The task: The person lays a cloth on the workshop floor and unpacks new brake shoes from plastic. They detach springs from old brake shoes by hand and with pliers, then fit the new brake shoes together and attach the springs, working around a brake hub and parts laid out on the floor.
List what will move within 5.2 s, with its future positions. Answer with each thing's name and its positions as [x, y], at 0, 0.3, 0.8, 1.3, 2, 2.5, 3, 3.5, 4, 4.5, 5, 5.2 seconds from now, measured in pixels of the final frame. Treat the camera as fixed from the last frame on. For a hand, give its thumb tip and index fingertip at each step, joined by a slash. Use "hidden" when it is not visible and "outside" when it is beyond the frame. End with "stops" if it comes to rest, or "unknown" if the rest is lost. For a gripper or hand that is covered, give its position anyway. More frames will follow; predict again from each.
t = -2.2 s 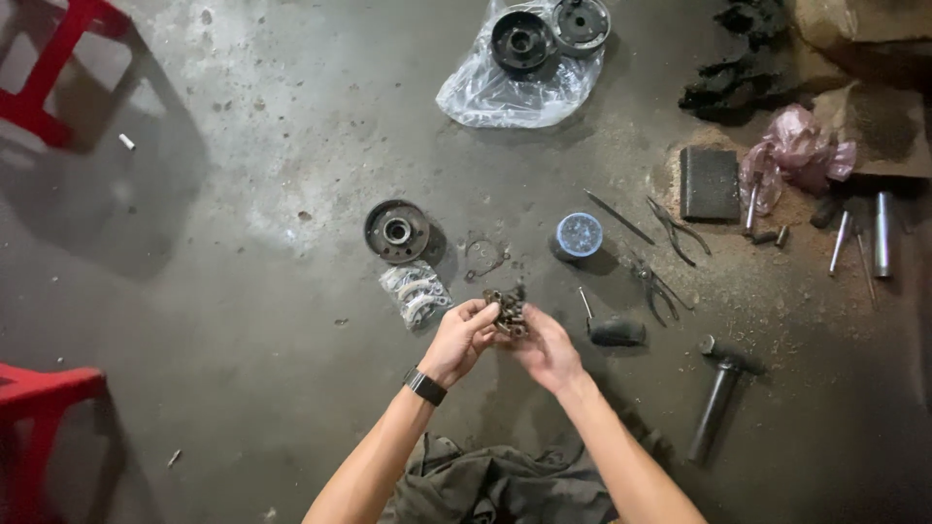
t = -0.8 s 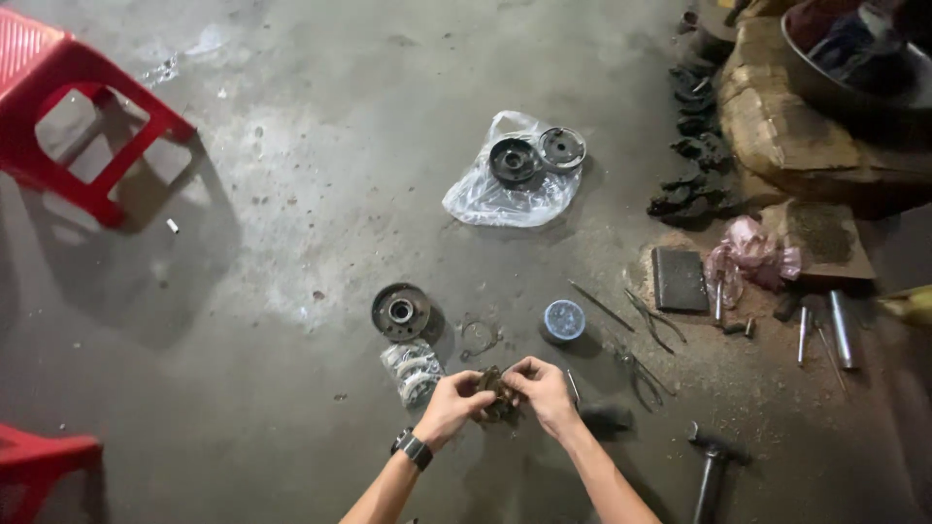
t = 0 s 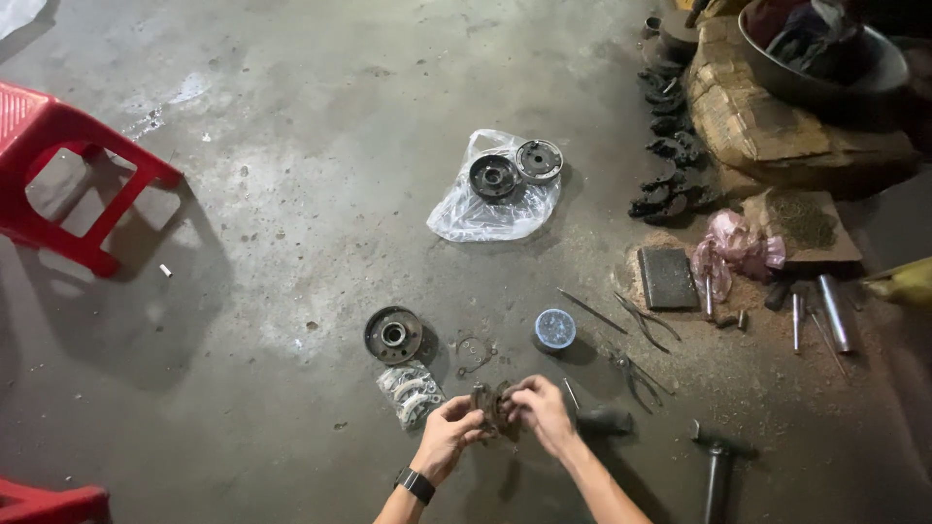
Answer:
round metal backing plate: [501, 413] [495, 418] [502, 408] [521, 403] [516, 384] [481, 394] stops
old dark brake shoe: [482, 403] [464, 410] [466, 407] [462, 412] [469, 402] [473, 394] [489, 425] [406, 430] [368, 444] stops
old dark brake shoe: hidden hidden hidden hidden hidden hidden hidden [460, 415] [469, 411] [470, 398] [478, 420] [426, 403]
thin metal pick: [651, 378] [651, 378] [651, 378] [621, 360] [608, 355] [500, 404] [511, 432] [534, 375] [526, 365] [489, 394] [545, 419] hidden
left hand: [478, 412]/[482, 398] [462, 408]/[465, 392] [460, 409]/[467, 396] [454, 411]/[461, 396] [459, 404]/[464, 386] [467, 400]/[473, 378] [488, 437]/[494, 415] [411, 445]/[408, 426] [457, 424]/[455, 407] [464, 402]/[472, 384] [476, 432]/[482, 412] [433, 418]/[429, 397]
right hand: [514, 392]/[513, 389] [521, 376]/[518, 365] [604, 390]/[606, 382] [628, 356]/[632, 357] [611, 357]/[619, 349] [527, 413]/[524, 403] [501, 442]/[508, 429] [528, 384]/[538, 377] [527, 366]/[531, 362] [491, 397]/[492, 391] [472, 457]/[489, 445] [492, 393]/[504, 390]

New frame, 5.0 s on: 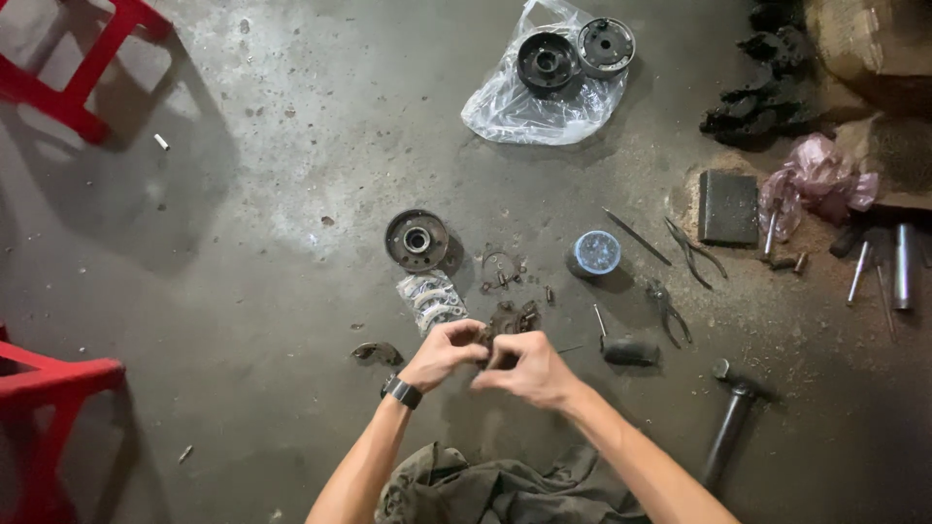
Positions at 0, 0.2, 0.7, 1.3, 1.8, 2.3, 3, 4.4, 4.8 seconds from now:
old dark brake shoe: [488, 345] [432, 319] [344, 308] [348, 312] [348, 312] [348, 312] [348, 312] [348, 312] [363, 323]
old dark brake shoe: [529, 316] [529, 316] [529, 316] [526, 324] [490, 324] [472, 326] [479, 329] [364, 348] [365, 346]
thin metal pick: [562, 351] hidden hidden hidden hidden [522, 306] [493, 330] [618, 317] [625, 311]
left hand: [484, 354]/[492, 333] [438, 334]/[436, 312] [395, 300]/[392, 282] [496, 351]/[500, 350] [475, 318]/[480, 309] [464, 324]/[476, 304] [473, 335]/[483, 307] [363, 362]/[367, 339] [372, 382]/[356, 294]
right hand: [479, 384]/[497, 372] [506, 317]/[519, 314] [521, 312]/[541, 313] [521, 332]/[536, 328] [511, 321]/[509, 325] [528, 316]/[519, 304] [504, 339]/[505, 330] [544, 320]/[546, 307] [461, 358]/[450, 344]

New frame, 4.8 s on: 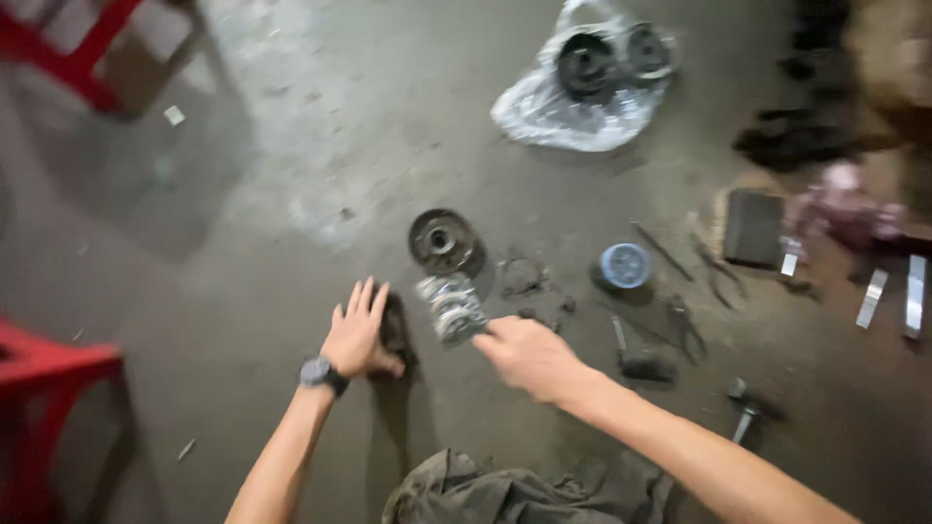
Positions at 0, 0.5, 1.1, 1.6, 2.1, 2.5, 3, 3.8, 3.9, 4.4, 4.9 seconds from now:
old dark brake shoe: [390, 354] [409, 344] [454, 351] [580, 273] [740, 175] [735, 100] outside hidden hidden hidden hidden
old dark brake shoe: [393, 313] [414, 334] [452, 339] [574, 262] [724, 168] [729, 91] outside hidden hidden hidden hidden
old dark brake shoe: [396, 338] [414, 343] [450, 344] [570, 271] [715, 182] [721, 106] outside hidden hidden hidden hidden
thin metal pick: [663, 320] [677, 307] stops
small coil spring: [577, 298] [577, 298] [577, 298] hidden hidden hidden hidden hidden hidden [579, 275] [582, 277]
left hand: [396, 374]/[386, 282] [400, 359]/[405, 317] [432, 363]/[449, 330] [615, 299]/[638, 245] [624, 204]/[639, 152] [564, 198]/[573, 166] [557, 206]/[560, 181] [547, 219]/[573, 180] [553, 237]/[574, 207] [526, 339]/[525, 326] [516, 331]/[516, 321]
right hand: [497, 359]/[486, 343] [443, 341]/[440, 325] [449, 379]/[447, 329] [618, 262]/[610, 224] [724, 180]/[717, 162] [727, 99]/[725, 98] outside [641, 261]/[640, 242] [627, 299]/[623, 297] [587, 318]/[566, 287] [579, 281]/[584, 271]

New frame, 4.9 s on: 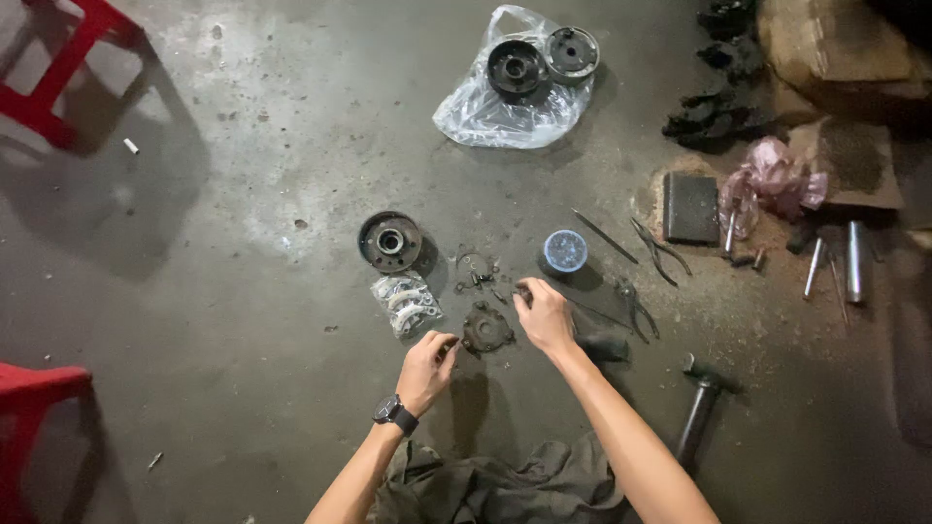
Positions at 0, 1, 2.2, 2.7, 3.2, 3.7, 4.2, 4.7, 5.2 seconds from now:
thin metal pick: [594, 311] [594, 311] [575, 314] [425, 333] [409, 347] [458, 353] [582, 306] hidden hidden
small clear plastic packet: [406, 303] [425, 325] [408, 366] [414, 367] [403, 382] [353, 364] [406, 360] [345, 401] [339, 380]
left hand: [457, 349]/[457, 340] [418, 335]/[399, 338] [406, 359]/[404, 352] [415, 353]/[393, 359] [404, 363]/[388, 368] [343, 371]/[349, 354] [384, 354]/[403, 351] [355, 359]/[371, 351] [321, 360]/[330, 361]
right hand: [514, 295]/[519, 285] [476, 354]/[476, 343] [575, 324]/[583, 311] [429, 336]/[440, 331] [425, 328]/[430, 327] [482, 354]/[485, 350] [572, 323]/[579, 299] [335, 392]/[333, 378] [331, 365]/[339, 353]

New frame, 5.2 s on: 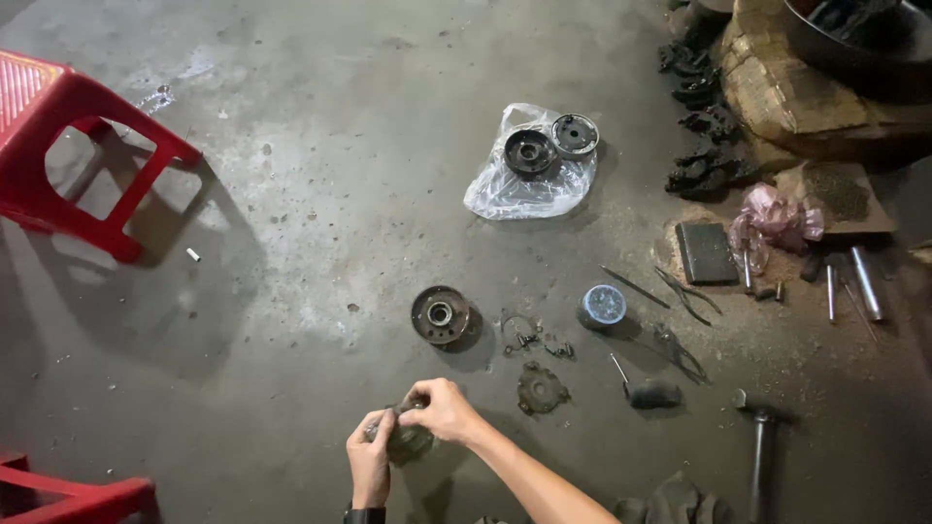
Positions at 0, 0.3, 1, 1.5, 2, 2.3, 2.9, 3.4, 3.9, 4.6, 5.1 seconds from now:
small clear plastic packet: [406, 434] [416, 444] [438, 426] [448, 414] [431, 430] [438, 425] [378, 418] [386, 380] stops
new silver brake shoe: hidden hidden hidden hidden hidden hidden [433, 424] [432, 410] [480, 411] [573, 401] [577, 395]
left hand: [389, 415]/[396, 416] [395, 402]/[404, 412] [414, 406]/[428, 403] [445, 427]/[445, 415] [398, 431]/[413, 421] [430, 426]/[446, 415] [370, 426]/[369, 413] [443, 423]/[422, 413] [461, 435]/[477, 415] [572, 439]/[568, 410] [535, 409]/[532, 394]
right hand: [404, 415]/[408, 404] [407, 444]/[406, 432] [428, 386]/[429, 383] [461, 358]/[450, 373] [449, 400]/[453, 395] [448, 400]/[452, 402] [467, 377]/[457, 366] [480, 306]/[477, 297] [551, 415]/[544, 401] [572, 410]/[572, 407] [573, 387]/[577, 381]

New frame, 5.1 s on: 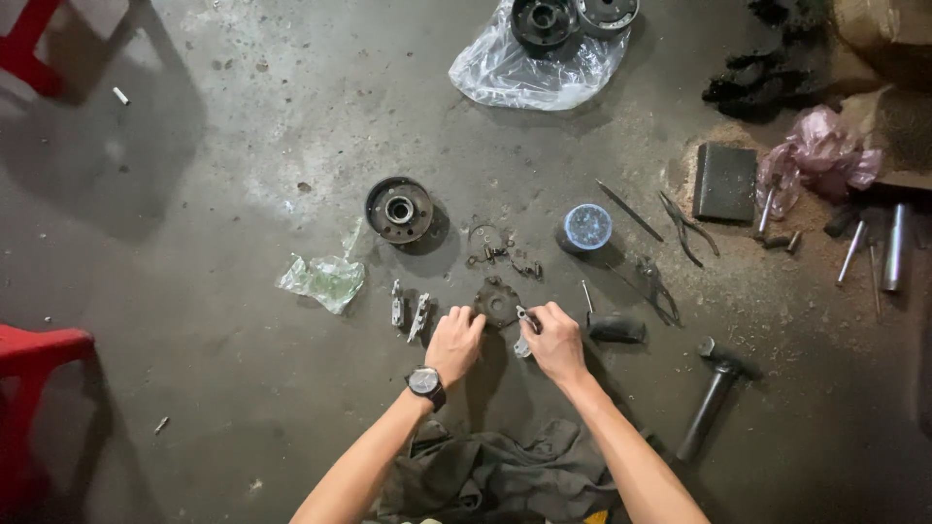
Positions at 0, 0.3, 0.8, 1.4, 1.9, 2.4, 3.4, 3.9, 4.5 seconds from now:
new silver brake shoe: [524, 332] [516, 340] [508, 350] [516, 368] [516, 368] [513, 353] [503, 357] stops
new silver brake shoe: [419, 317] [419, 317] [421, 317] [490, 331] [510, 343] [527, 314] [438, 315] stops
new silver brake shoe: [398, 304] [398, 304] [398, 304] [398, 304] [398, 304] [398, 304] [402, 308] [480, 334] [516, 313]
left hand: [480, 335]/[479, 320] [472, 309]/[475, 301] [420, 345]/[396, 346] [461, 337]/[467, 339] [494, 331]/[486, 346] [527, 361]/[497, 345] [397, 325]/[409, 321] [477, 355]/[485, 350] [473, 350]/[469, 333]
right hand: [524, 320]/[530, 315] [516, 329]/[519, 323] [519, 331]/[519, 323] [506, 351]/[503, 344] [524, 354]/[516, 343] [520, 309]/[523, 297] [514, 320]/[515, 313] [500, 323]/[494, 312] [512, 302]/[514, 289]

